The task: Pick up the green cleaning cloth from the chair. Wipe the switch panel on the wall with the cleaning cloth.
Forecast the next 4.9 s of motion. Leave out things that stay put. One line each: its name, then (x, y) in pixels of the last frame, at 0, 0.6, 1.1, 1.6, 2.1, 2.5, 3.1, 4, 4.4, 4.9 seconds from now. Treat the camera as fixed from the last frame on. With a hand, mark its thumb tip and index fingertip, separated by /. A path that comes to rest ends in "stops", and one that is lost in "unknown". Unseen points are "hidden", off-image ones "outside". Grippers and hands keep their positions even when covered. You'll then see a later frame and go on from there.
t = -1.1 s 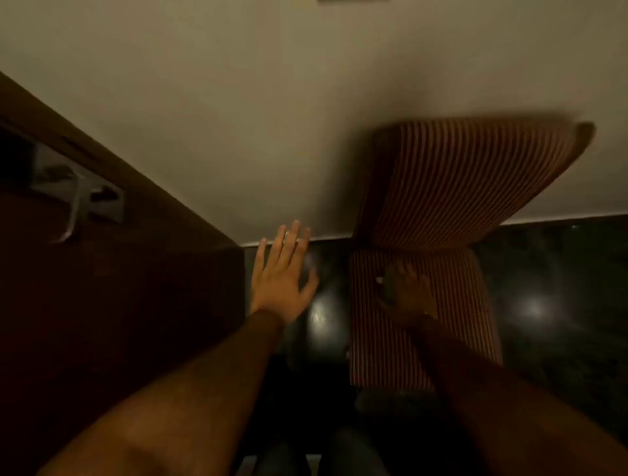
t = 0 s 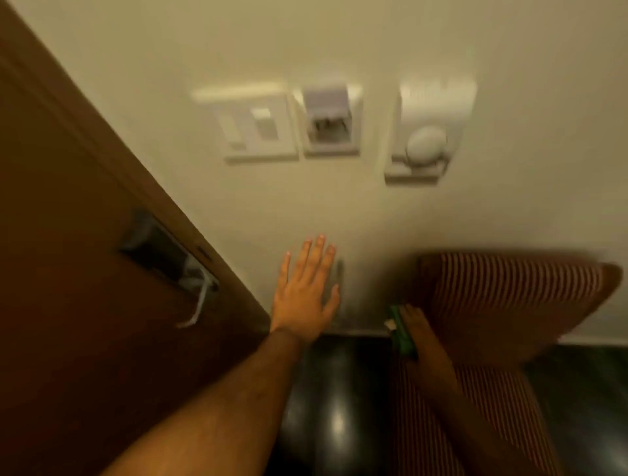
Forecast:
green cleaning cloth: (401, 331) (344, 186) (339, 170) (314, 176) (344, 158) (313, 166) (330, 154) (323, 152) (298, 158) (295, 169)
left hand: (334, 286)/(327, 242) outside outside outside outside outside outside outside outside outside
right hand: (412, 355)/(408, 316) (332, 222)/(344, 153) (316, 175)/(343, 141) (295, 181)/(320, 146) (321, 160)/(348, 121) (297, 171)/(316, 135) (311, 159)/(334, 122) (302, 163)/(319, 118) (283, 168)/(291, 125) (280, 178)/(283, 138)

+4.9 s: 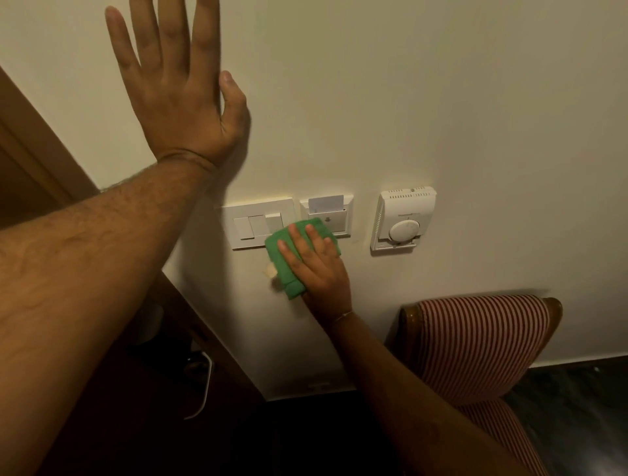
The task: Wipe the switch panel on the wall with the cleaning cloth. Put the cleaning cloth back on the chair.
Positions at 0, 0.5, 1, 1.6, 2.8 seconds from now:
green cleaning cloth: (299, 255) (302, 262) (331, 248) (319, 243) (437, 445)
left hand: (226, 63)/outside (213, 62)/(173, 15) (217, 58)/outside (213, 65)/(178, 3) (364, 475)/(356, 431)
right hand: (284, 263)/(290, 232) (290, 267)/(293, 240) (311, 258)/(328, 225) (300, 254)/(320, 218) (444, 459)/(430, 426)

